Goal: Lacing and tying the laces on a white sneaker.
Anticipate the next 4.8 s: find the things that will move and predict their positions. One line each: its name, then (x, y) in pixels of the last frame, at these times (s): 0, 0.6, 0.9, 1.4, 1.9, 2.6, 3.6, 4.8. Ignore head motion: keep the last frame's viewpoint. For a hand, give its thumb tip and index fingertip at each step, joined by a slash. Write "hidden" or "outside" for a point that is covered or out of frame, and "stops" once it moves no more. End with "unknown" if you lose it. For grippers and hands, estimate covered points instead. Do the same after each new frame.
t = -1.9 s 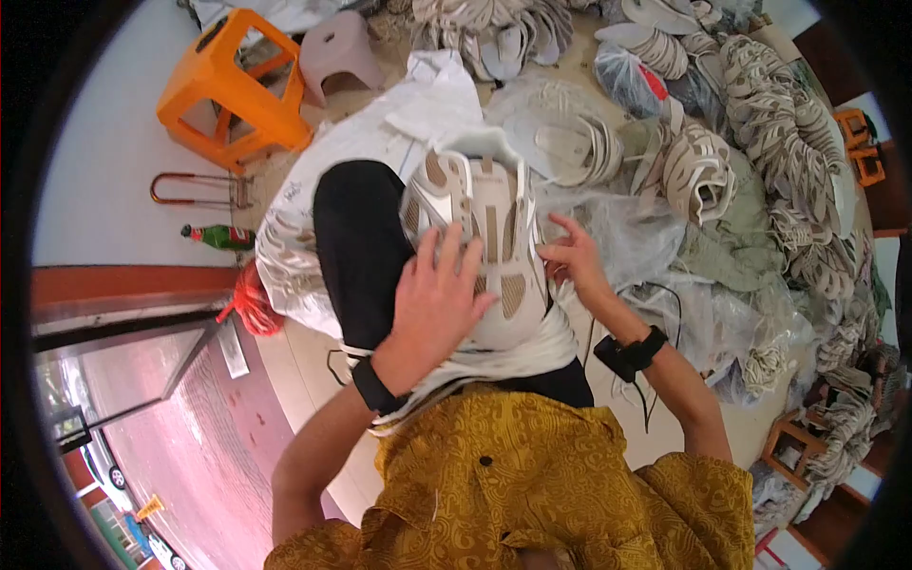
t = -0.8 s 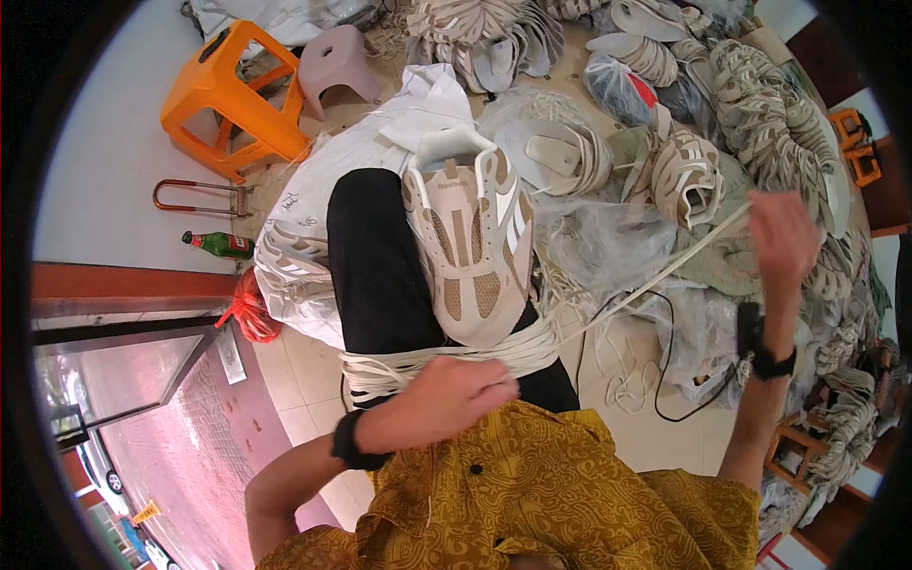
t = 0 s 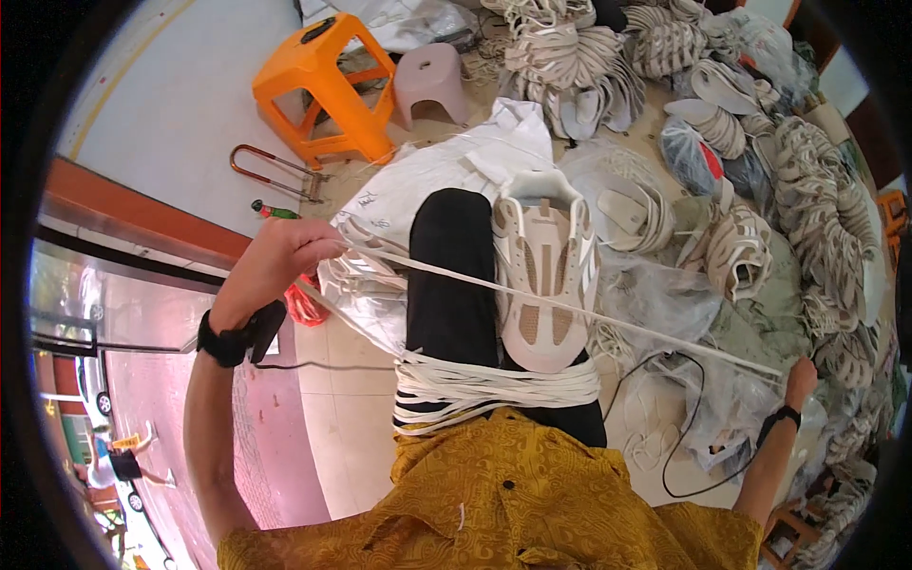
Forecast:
flat white shoelace: (570, 308) (568, 293) (585, 287) (526, 315) (574, 322) (545, 302) stops
left hand: (343, 248)/(341, 247) (526, 308)/(516, 313) (499, 299)/(496, 319) (541, 294)/(562, 295) (543, 300)/(563, 308) (531, 312)/(541, 307) (533, 322)/(542, 318) (534, 324)/(542, 319)
right hand: (801, 361)/(801, 368) (621, 304)/(613, 304) (676, 284)/(672, 283) (546, 337)/(530, 325) (579, 324)/(580, 319) (557, 294)/(562, 293) (558, 293)/(564, 294) (561, 293)/(556, 285)

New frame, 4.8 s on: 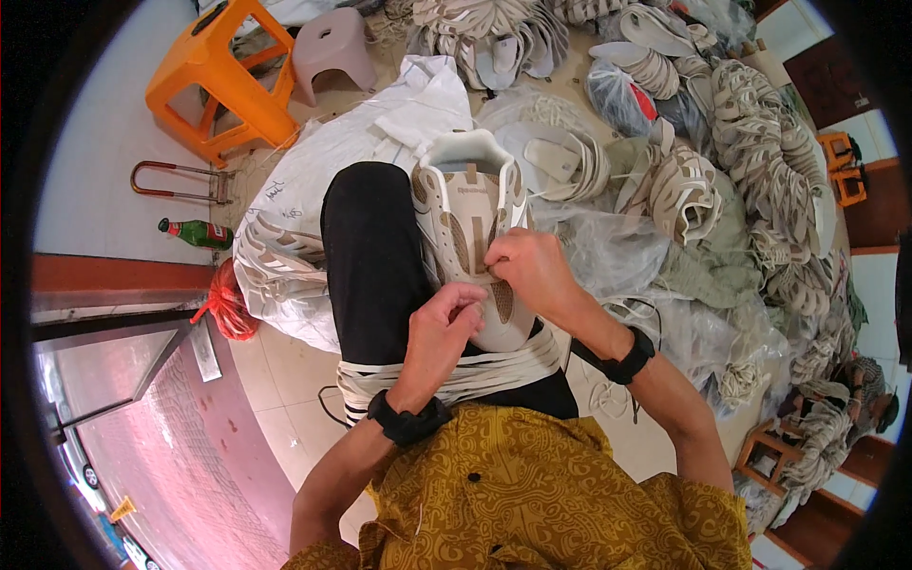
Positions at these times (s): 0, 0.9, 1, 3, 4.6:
white and beige sneaker upper: (475, 239) (475, 240) (475, 240) (494, 243) (494, 243)
flat white shoelace: (486, 271) (474, 274) (472, 273) (449, 263) hidden
left hand: (476, 306)/(483, 298) (455, 278)/(446, 273) (455, 276)/(445, 271) (130, 182)/(156, 167) unknown
right hand: (500, 265)/(493, 257) (485, 277)/(484, 269) (485, 278)/(484, 268) (536, 261)/(526, 257) unknown

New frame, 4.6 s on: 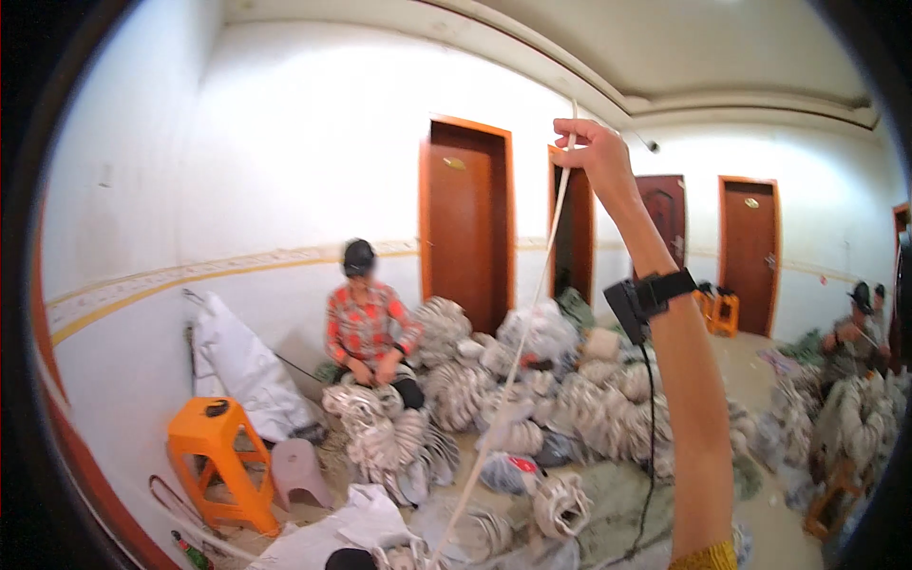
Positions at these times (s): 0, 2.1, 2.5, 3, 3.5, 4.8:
white and beige sneaker upper: (405, 559) (405, 559) outside stops
flat white shoelace: (502, 399) outside outside outside outside outside
left hand: (65, 201)/(74, 205) (166, 469)/(177, 463) outside outside outside outside

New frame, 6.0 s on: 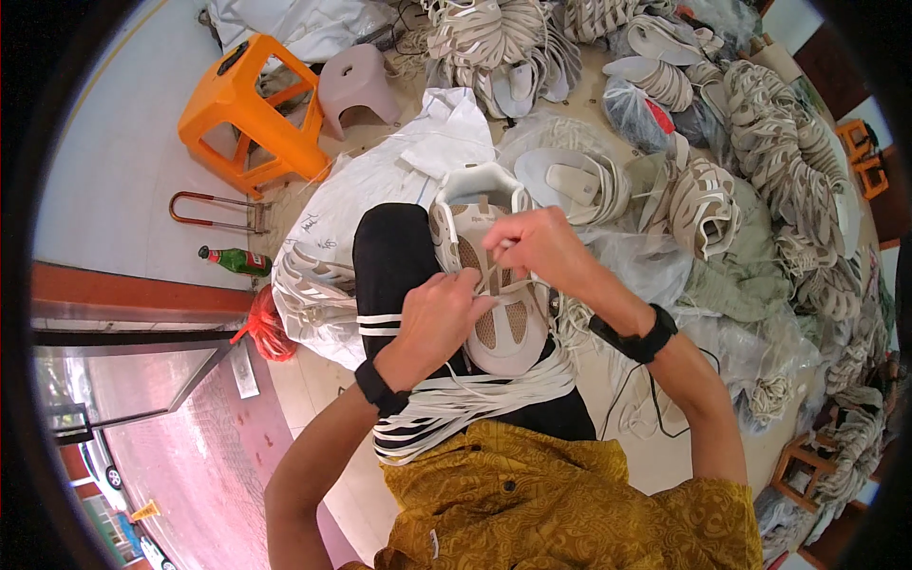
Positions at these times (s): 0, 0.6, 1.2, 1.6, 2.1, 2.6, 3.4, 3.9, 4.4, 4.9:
flat white shoelace: (506, 286) (516, 296) (505, 296) (510, 306) (508, 286) (510, 291) (507, 284) (507, 274) (497, 274) (491, 273)
left hand: (478, 294)/(474, 286) (501, 282)/(487, 287) (497, 291)/(491, 291) (501, 290)/(496, 287) (506, 290)/(503, 287) (505, 294)/(504, 290) (508, 290)/(501, 304) (490, 265)/(494, 272) (499, 266)/(506, 257) (487, 238)/(490, 228)
right hand: (502, 265)/(487, 256) (531, 309)/(524, 302) (523, 306)/(526, 309) (521, 311)/(527, 316) (517, 298)/(524, 302) (520, 300)/(526, 293) (523, 298)/(535, 292) (509, 285)/(515, 280) (496, 277)/(496, 268) (488, 292)/(482, 267)

